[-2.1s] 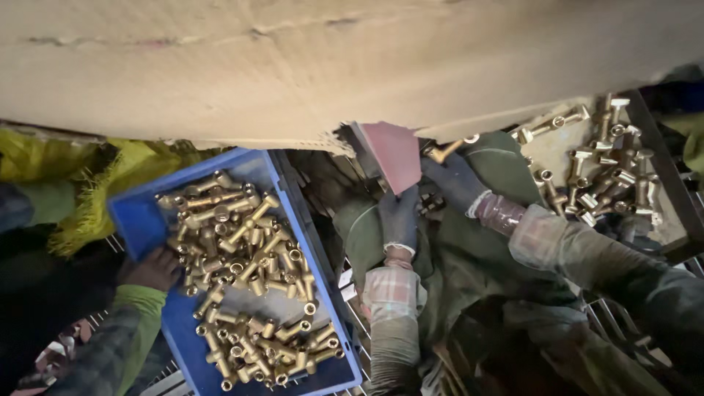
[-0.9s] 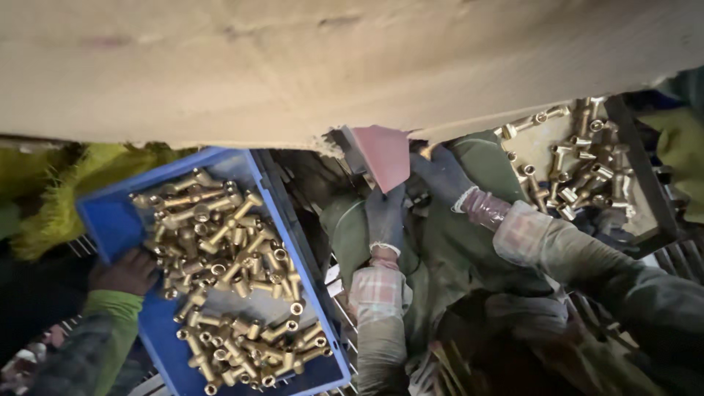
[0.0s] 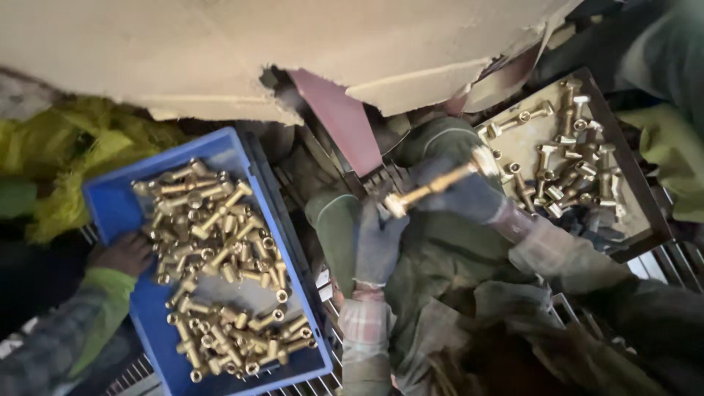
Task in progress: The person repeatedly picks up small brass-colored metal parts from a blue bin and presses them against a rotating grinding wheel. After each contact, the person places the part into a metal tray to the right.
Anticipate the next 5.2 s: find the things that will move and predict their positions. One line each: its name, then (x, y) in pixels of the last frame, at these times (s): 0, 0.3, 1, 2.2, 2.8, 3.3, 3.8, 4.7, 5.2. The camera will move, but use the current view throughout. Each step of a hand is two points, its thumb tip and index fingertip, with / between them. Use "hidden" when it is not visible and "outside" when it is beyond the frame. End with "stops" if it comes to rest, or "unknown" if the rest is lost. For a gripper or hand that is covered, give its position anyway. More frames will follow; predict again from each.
brass pipe fitting: (440, 184) (499, 150) hidden (544, 146) stops
brass pipe fitting: hidden hidden hidden (397, 243) (397, 203) (395, 208) (388, 187) (391, 199) (394, 209)
left hand: (404, 214)/(393, 193) (385, 243)/(368, 234) (268, 289)/(258, 287) (357, 237)/(354, 220) (378, 183)/(380, 191) (375, 194)/(378, 188) (369, 176)/(373, 174) (370, 180)/(373, 187) (375, 191)/(376, 196)
right hand: (424, 206)/(421, 186) (482, 174)/(479, 170) (467, 159)/(469, 148) (392, 268)/(381, 249) (388, 215)/(391, 212) (389, 226)/(393, 218) (375, 195)/(377, 197) (379, 207)/(387, 205) (391, 223)/(393, 215)

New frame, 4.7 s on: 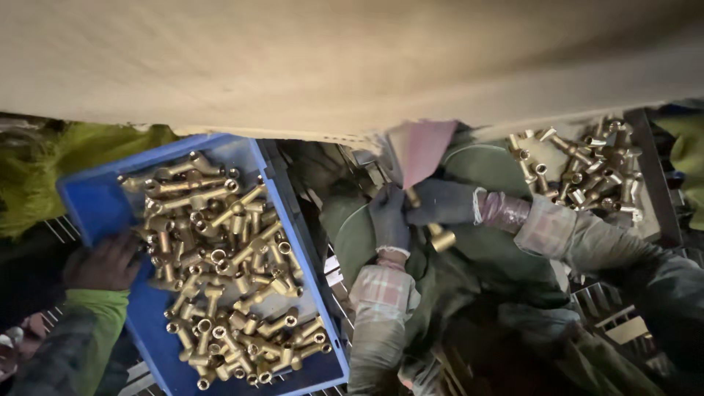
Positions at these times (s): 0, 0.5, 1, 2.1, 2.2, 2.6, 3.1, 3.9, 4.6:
brass pipe fitting: (424, 211) (430, 225) (421, 205) (421, 203) (428, 209) (451, 276) (445, 244) (417, 198) (449, 233)
left hand: (400, 187)/(402, 195) (411, 204)/(410, 209) (401, 186)/(402, 191) (412, 196)/(414, 185) (411, 196)/(415, 190) (428, 262)/(416, 242) (424, 238)/(416, 218) (391, 182)/(394, 178) (349, 356)/(334, 363)
right hand: (411, 220)/(418, 217) (426, 240)/(427, 230) (410, 214)/(410, 209) (405, 209)/(398, 199) (415, 220)/(414, 216) (456, 273)/(441, 260) (436, 257)/(434, 229) (404, 206)/(400, 206) (441, 255)/(441, 233)

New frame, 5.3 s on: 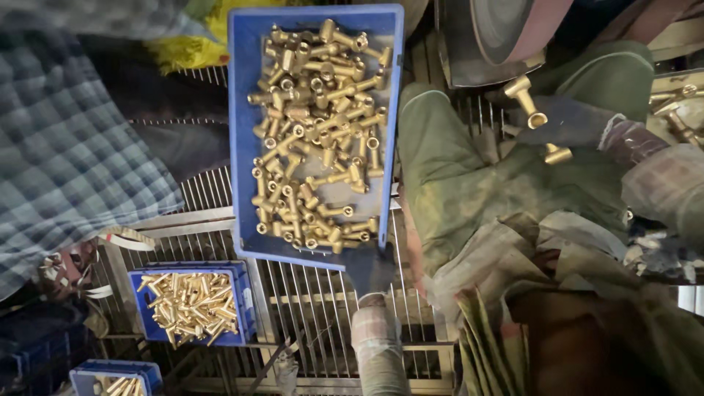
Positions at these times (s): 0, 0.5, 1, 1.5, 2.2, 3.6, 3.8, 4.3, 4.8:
brass pipe fitting: (537, 120) (536, 117) (546, 119) (534, 121) (525, 146) (520, 105) (514, 84) (516, 103) (510, 79)
large blue plastic bin: (313, 137) (316, 147) (308, 139) (303, 135) (310, 123) stops
left hand: (390, 242)/(378, 248) (403, 212)/(385, 227) (401, 161)/(387, 173) (396, 156)/(382, 160) (494, 119)/(487, 107) (509, 76)/(501, 86) (499, 71)/(502, 78) (502, 79)/(501, 86) (500, 70)/(504, 68)
right hand: (520, 138)/(539, 133) (528, 136)/(532, 122) (533, 136)/(537, 128) (525, 137)/(527, 130) (516, 133)/(517, 122) (503, 109)/(505, 107) (502, 89)/(502, 99) (504, 110)/(508, 107) (495, 83)/(495, 95)

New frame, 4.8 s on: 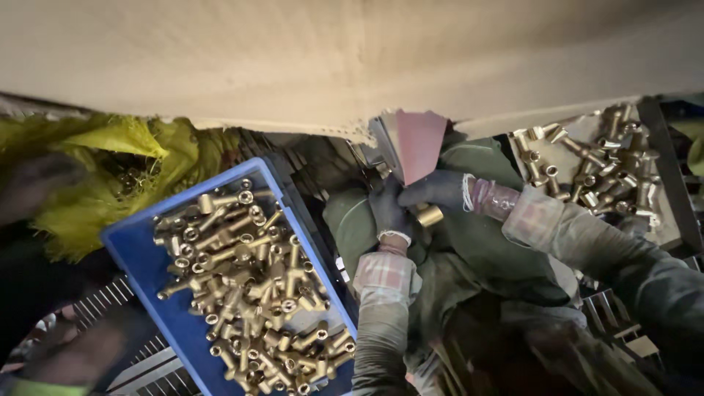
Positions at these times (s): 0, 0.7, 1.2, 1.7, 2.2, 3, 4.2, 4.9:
brass pipe fitting: (415, 191) (419, 199) (496, 286) (517, 249) (439, 156) (438, 143) (445, 154) (446, 156)
left hand: (403, 184)/(405, 179) (397, 184)/(402, 195) (461, 283)/(455, 252) (492, 291)/(471, 258) (421, 181)/(422, 186) (417, 168)/(420, 171) (424, 187)/(430, 191) (416, 178)/(417, 178)
right hand: (403, 203)/(407, 209) (409, 218)/(412, 216) (499, 319)/(476, 305) (499, 272)/(479, 237) (436, 161)/(427, 156) (424, 143)/(416, 134) (438, 158)/(434, 161) (435, 151)/(428, 160)

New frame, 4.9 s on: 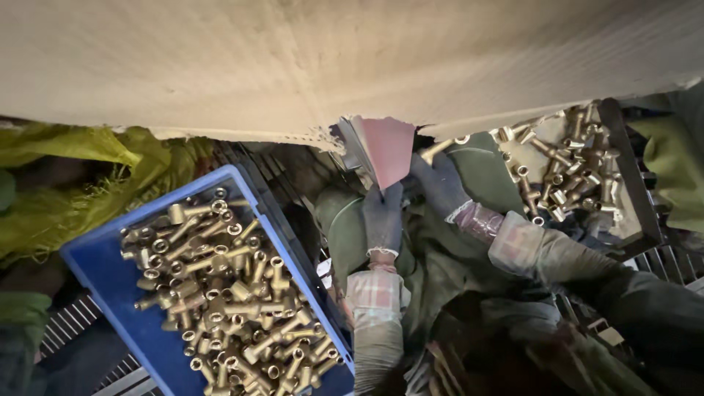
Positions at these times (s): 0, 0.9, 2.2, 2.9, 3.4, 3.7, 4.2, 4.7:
brass pipe fitting: (422, 160) (446, 227) (409, 218) (406, 221) (401, 213) (398, 201) (402, 223) (398, 198)
left hand: (394, 182)/(395, 182) (414, 255)/(402, 228) (392, 194)/(395, 204) (389, 198)/(390, 205) (384, 191)/(388, 202) (379, 183)/(387, 187) (384, 206)/(382, 207) (377, 182)/(382, 185)
right hand: (411, 156)/(405, 164) (431, 245)/(435, 234) (399, 232)/(406, 230) (399, 238)/(395, 226) (394, 228)/(397, 225) (384, 212)/(390, 212) (399, 239)/(399, 228) (388, 207)/(381, 200)

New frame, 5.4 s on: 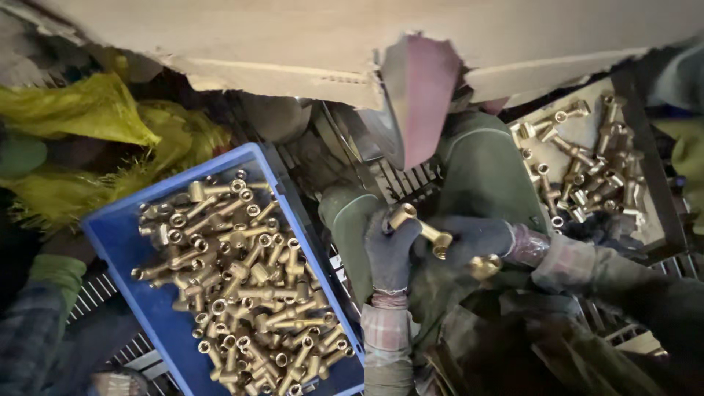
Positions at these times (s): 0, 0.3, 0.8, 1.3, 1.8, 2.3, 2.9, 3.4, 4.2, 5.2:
brass pipe fitting: (442, 242) (436, 221) (431, 205) (421, 179) (430, 210) (424, 177) (438, 208) (422, 183) (410, 234) (436, 129)
left hand: (417, 221)/(408, 204) (416, 206)/(417, 188) (411, 181)/(414, 190) (402, 174)/(406, 173) (410, 191)/(413, 182) (399, 168)/(408, 168) (418, 187)/(419, 184) (403, 170)/(413, 169) (420, 253)/(403, 222) (423, 164)/(425, 171)
right hand: (448, 262)/(434, 255) (426, 238)/(420, 217) (422, 222)/(425, 214) (406, 189)/(410, 191) (423, 223)/(428, 207) (412, 189)/(401, 184) (426, 225)/(423, 207) (411, 191)/(404, 186) (429, 245)/(424, 222) (434, 135)/(422, 124)

